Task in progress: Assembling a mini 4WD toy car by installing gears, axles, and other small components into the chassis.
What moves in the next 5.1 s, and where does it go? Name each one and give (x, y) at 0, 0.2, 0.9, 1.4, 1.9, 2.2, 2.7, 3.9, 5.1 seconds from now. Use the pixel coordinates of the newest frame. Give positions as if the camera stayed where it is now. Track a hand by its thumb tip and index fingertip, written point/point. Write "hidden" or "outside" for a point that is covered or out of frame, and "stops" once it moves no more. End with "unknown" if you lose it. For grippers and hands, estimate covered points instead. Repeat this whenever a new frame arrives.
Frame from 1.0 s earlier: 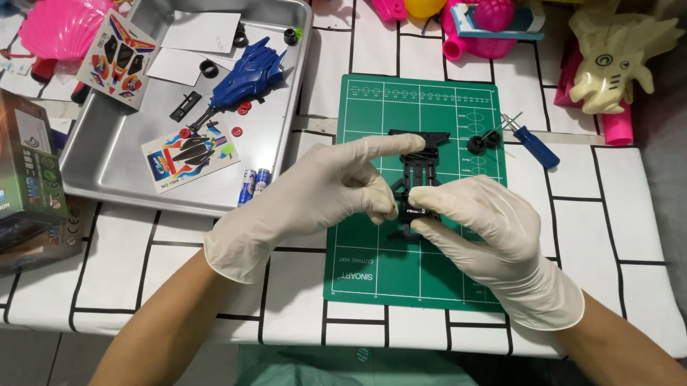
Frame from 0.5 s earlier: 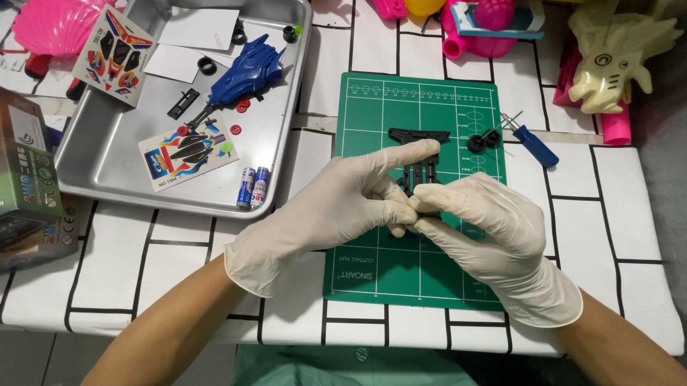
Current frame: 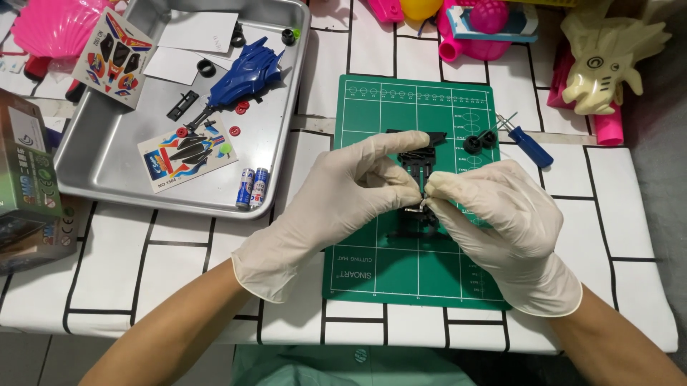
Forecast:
left hand: (419, 198)/(426, 140) (425, 219)/(433, 150) (425, 202)/(434, 142) (416, 194)/(433, 141) (397, 256)/(419, 152) (401, 255)/(418, 148) stops
right hand: (427, 189)/(440, 176) (431, 182)/(443, 173) (433, 193)/(448, 159) (432, 193)/(437, 162) (418, 198)/(419, 170) (418, 197)/(417, 176) (422, 194)/(416, 185) (421, 199)/(412, 175) (422, 201)/(414, 177)

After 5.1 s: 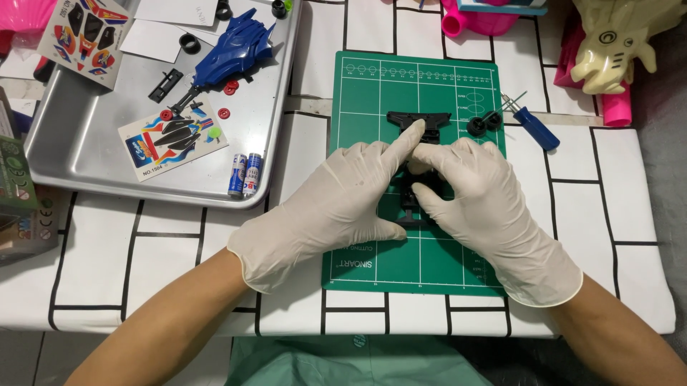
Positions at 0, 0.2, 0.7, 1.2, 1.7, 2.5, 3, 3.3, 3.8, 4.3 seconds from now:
black toy car chassis: (411, 174) (413, 175) (414, 174) (416, 174) (416, 175) (421, 170) (421, 169) (424, 168) (426, 165) (429, 164)
small motor with white gear: (483, 169) (483, 169) (483, 169) (483, 169) (483, 169) (483, 169) (483, 169) (482, 166) (479, 167) (451, 184)
left hand: (403, 241)/(420, 125) (402, 241)/(421, 126) (403, 240)/(421, 126) (403, 242)/(421, 125) (404, 240)/(420, 124) (404, 242)/(421, 124) (412, 239)/(422, 124) (412, 241)/(422, 121) (423, 215)/(421, 116) (435, 192)/(438, 127)
right hand: (422, 183)/(414, 158) (420, 183)/(410, 157) (420, 183)/(416, 154) (422, 182)/(414, 150) (428, 178)/(415, 149) (454, 153)/(444, 129) (519, 117)/(516, 114) (482, 173)/(484, 162) (476, 174)/(468, 154) (443, 192)/(450, 161)

